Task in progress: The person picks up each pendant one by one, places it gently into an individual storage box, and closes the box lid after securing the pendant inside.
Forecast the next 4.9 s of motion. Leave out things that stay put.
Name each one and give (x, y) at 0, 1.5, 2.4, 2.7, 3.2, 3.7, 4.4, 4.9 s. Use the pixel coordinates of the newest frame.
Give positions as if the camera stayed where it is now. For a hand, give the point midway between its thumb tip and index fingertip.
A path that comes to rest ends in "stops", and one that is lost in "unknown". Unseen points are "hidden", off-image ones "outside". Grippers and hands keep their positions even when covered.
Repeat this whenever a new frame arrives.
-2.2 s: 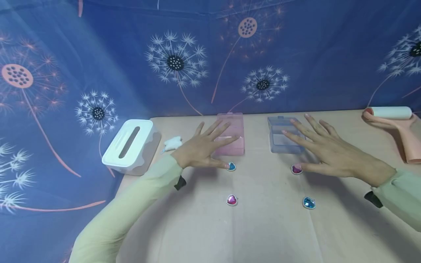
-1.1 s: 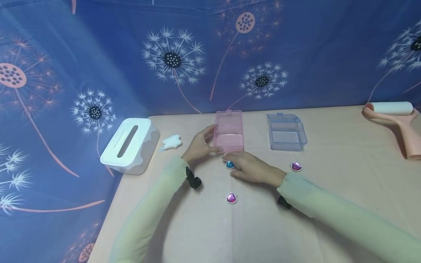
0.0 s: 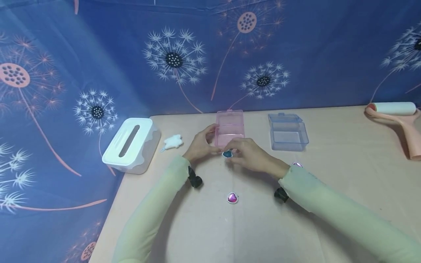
blue heart pendant: (228, 154) (222, 140) stops
magenta heart pendant: (233, 198) (233, 198) (233, 198) (233, 198) (233, 198) (232, 196) (233, 137) (232, 137)
right hand: (229, 157) (227, 143) (225, 142) (227, 170) (233, 197) (234, 202) (235, 141) (235, 141)

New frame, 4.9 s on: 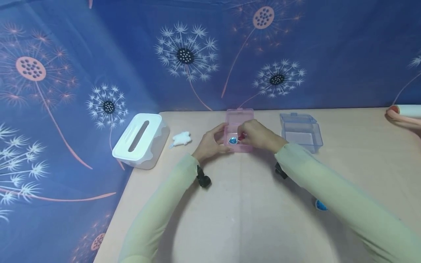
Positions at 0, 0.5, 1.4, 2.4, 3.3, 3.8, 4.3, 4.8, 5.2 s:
magenta heart pendant: (310, 169) (310, 169) (310, 169) (310, 169) (313, 170) (316, 140) (298, 131) (291, 135) (291, 136)
left hand: (234, 136) (234, 137) (234, 135) (300, 134) stops
right hand: (245, 141) (246, 141) (246, 136) (314, 167) (314, 173) (318, 143) (299, 134) (295, 140) (295, 140)

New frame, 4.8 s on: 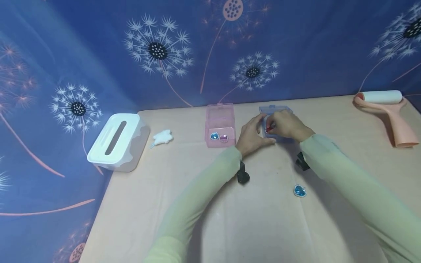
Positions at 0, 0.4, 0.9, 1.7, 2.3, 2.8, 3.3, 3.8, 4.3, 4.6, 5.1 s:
blue heart pendant: (299, 191) (299, 191) (299, 191) (299, 190) (302, 161) (288, 125) (279, 132) stops
right hand: (273, 132) (273, 132) (285, 131) (300, 190) (301, 160) (288, 126) (286, 132) (288, 117) (299, 98) (298, 96) (302, 92)

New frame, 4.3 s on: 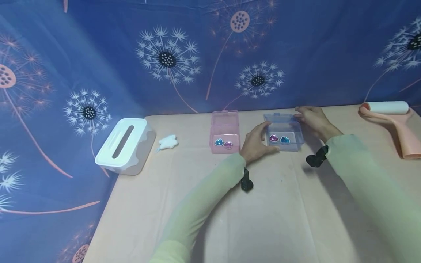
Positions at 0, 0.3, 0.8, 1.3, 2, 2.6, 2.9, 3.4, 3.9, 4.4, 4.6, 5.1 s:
left hand: (281, 136) (281, 136) (281, 136) (281, 134) (282, 135) (279, 134) (249, 126) (219, 139) (223, 138) stops
right hand: (303, 106) (302, 104) (306, 100) (299, 115) (291, 132) (294, 119) (273, 106) (247, 110) (244, 111) (243, 108) (241, 114) unknown

